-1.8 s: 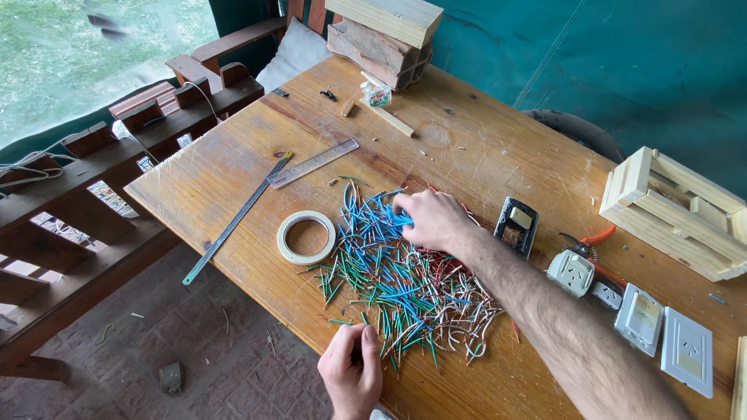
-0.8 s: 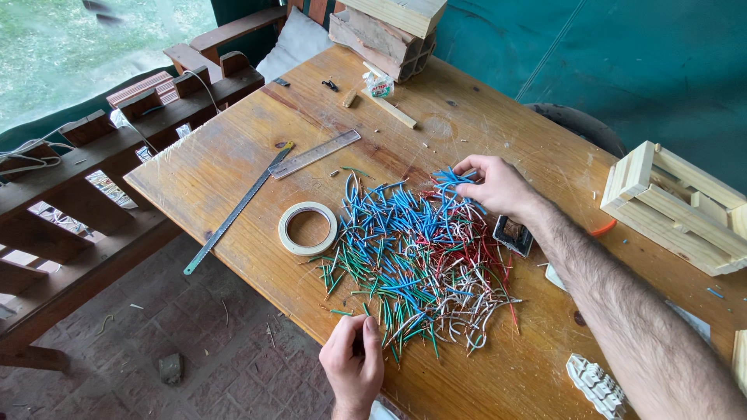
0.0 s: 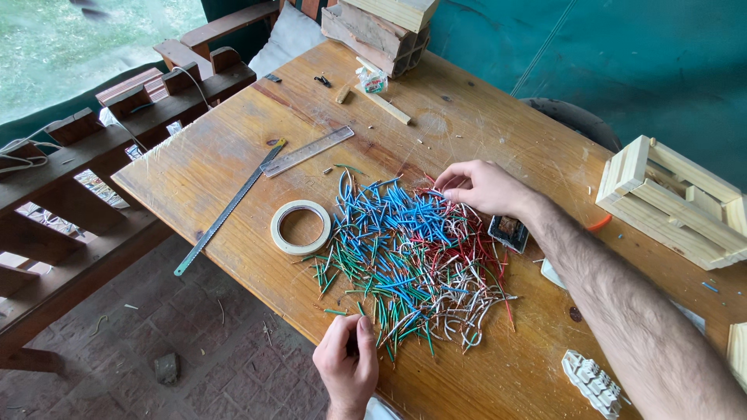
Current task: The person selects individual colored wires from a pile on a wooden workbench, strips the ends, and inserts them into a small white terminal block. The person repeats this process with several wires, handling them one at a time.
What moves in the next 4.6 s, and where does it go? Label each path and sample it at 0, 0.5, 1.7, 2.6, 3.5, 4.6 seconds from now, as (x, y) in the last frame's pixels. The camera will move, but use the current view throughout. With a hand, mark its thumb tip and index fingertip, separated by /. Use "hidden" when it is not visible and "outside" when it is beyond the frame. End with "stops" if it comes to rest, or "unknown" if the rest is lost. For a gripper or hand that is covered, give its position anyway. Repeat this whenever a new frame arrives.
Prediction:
short blue wire with bare copper end: hidden hidden (433, 321) (507, 395) (503, 391) (504, 399)
left hand: (362, 321)/(369, 330) (362, 321)/(370, 332) (431, 335)/(429, 310) (504, 379)/(497, 384) (488, 366)/(483, 371) (471, 358)/(471, 361)
right hand: (444, 197)/(435, 189) (432, 199)/(435, 197) (445, 316)/(438, 312) (513, 409)/(500, 395) (516, 407)/(515, 398) outside/(522, 415)

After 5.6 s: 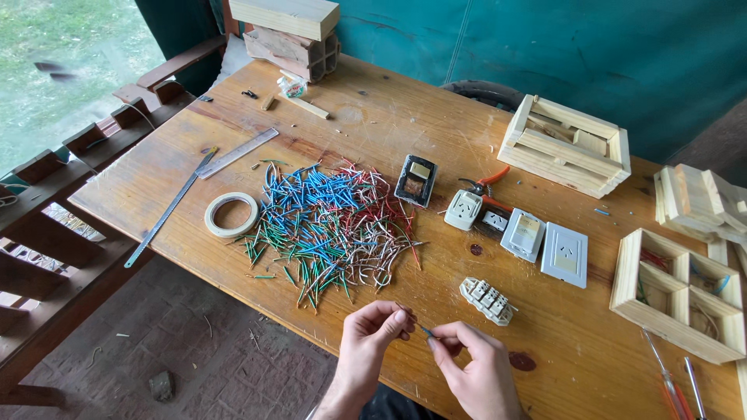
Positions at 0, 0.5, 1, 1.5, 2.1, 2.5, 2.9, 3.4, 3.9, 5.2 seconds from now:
short blue wire with bare copper end: (425, 330) (426, 334) (440, 338) (438, 337) (427, 327) (425, 321) (433, 315) (451, 329) (459, 339) (497, 358)
left hand: (405, 314)/(410, 316) (405, 308)/(408, 313) (352, 275)/(358, 277) (401, 297)/(401, 303) (334, 268)/(337, 277) (335, 249)/(339, 254) (373, 269)/(379, 275) (430, 305)/(432, 308) (433, 306)/(437, 312) (464, 328)/(470, 318)
right hand: (432, 342)/(433, 340) (432, 350)/(436, 348) (448, 355)/(450, 355) (449, 354)/(452, 353) (434, 337)/(436, 334) (433, 332)/(433, 328) (443, 328)/(443, 324) (456, 344)/(458, 339) (473, 354)/(480, 357) (504, 382)/(502, 373)

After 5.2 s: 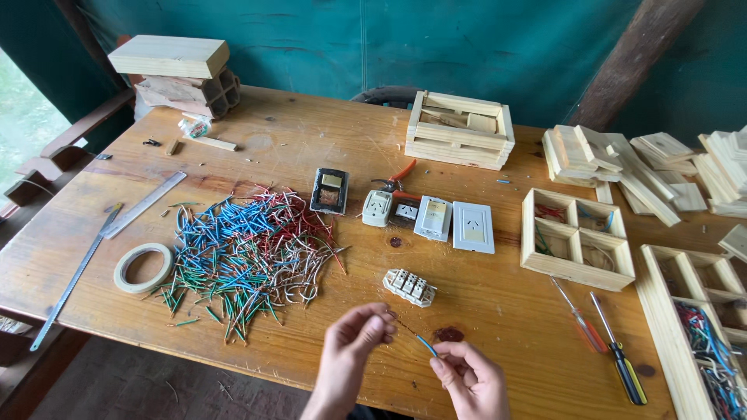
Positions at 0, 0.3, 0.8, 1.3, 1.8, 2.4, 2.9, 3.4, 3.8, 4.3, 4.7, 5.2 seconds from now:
short blue wire with bare copper end: (421, 341) (436, 350) (432, 352) (435, 354) (432, 370) (403, 361) (402, 372) (397, 371) (396, 382) (384, 365) (393, 364) (378, 378)
left hand: (382, 321)/(388, 310) (426, 340)/(426, 346) (428, 340)/(426, 348) (427, 338)/(424, 346) (429, 350)/(425, 353) (396, 347)/(391, 358) (395, 346)/(392, 354) (390, 341)/(389, 350) (387, 340)/(385, 351) (374, 332)/(374, 340) (375, 333)/(375, 340) (368, 333)/(369, 340)
right hand: (435, 362)/(433, 353) (443, 365)/(440, 362) (433, 367)/(434, 377) (437, 355)/(451, 375) (434, 368)/(424, 362) (402, 364)/(420, 372) (400, 368)/(409, 374) (397, 367)/(385, 356) (397, 367)/(396, 372) (394, 372)/(389, 364) (392, 376)/(386, 371) (388, 376)/(380, 383)

